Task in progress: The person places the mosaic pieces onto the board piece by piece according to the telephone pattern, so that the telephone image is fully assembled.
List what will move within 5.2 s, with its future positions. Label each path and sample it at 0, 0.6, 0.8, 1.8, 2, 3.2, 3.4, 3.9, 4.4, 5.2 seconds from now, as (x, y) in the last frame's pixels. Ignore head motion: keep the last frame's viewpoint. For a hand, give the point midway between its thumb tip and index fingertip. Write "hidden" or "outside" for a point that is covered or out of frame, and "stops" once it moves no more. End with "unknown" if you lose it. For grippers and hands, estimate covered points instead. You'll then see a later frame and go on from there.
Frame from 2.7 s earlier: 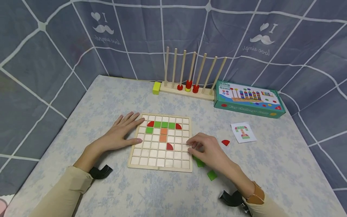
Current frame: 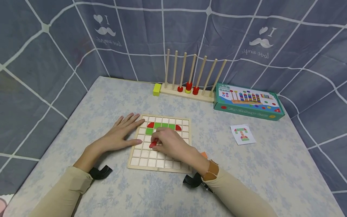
orange square tile: (204, 154) hidden hidden (203, 154) (203, 152) (162, 148) stops
right hand: (150, 147) (158, 149) (172, 147) (200, 156) (200, 154) (158, 149) (158, 146) (158, 145) (160, 145) (192, 156)

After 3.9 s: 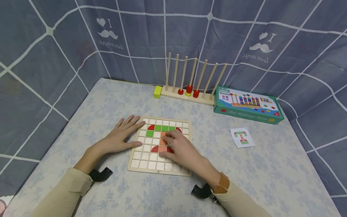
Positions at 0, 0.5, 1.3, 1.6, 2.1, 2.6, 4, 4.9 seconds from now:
green square tile: (196, 159) (196, 159) (196, 159) (196, 159) (190, 158) (172, 158) stops
right hand: (159, 147) (160, 147) (192, 158) (192, 160) (186, 160) (168, 160) (192, 163) (193, 161)

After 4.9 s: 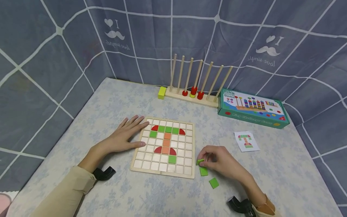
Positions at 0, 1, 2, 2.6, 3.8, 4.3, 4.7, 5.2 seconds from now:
green square tile: (201, 161) (164, 157) stops
green square tile: (214, 183) (214, 183) (214, 183) (214, 182) (182, 138) stops
right hand: (196, 163) (160, 157) (201, 170) (211, 184) (180, 140) (181, 140) (188, 153) (200, 170)

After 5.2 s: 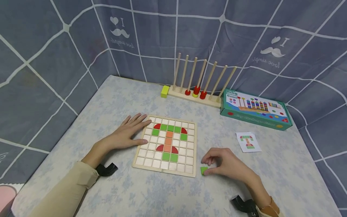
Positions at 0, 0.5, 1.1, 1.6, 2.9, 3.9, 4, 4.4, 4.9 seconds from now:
green square tile: (204, 171) (205, 168) (177, 150) (160, 155) stops
right hand: (201, 169) (202, 170) (174, 153) (157, 156) (171, 133) (154, 133) (154, 133) (159, 139) unknown

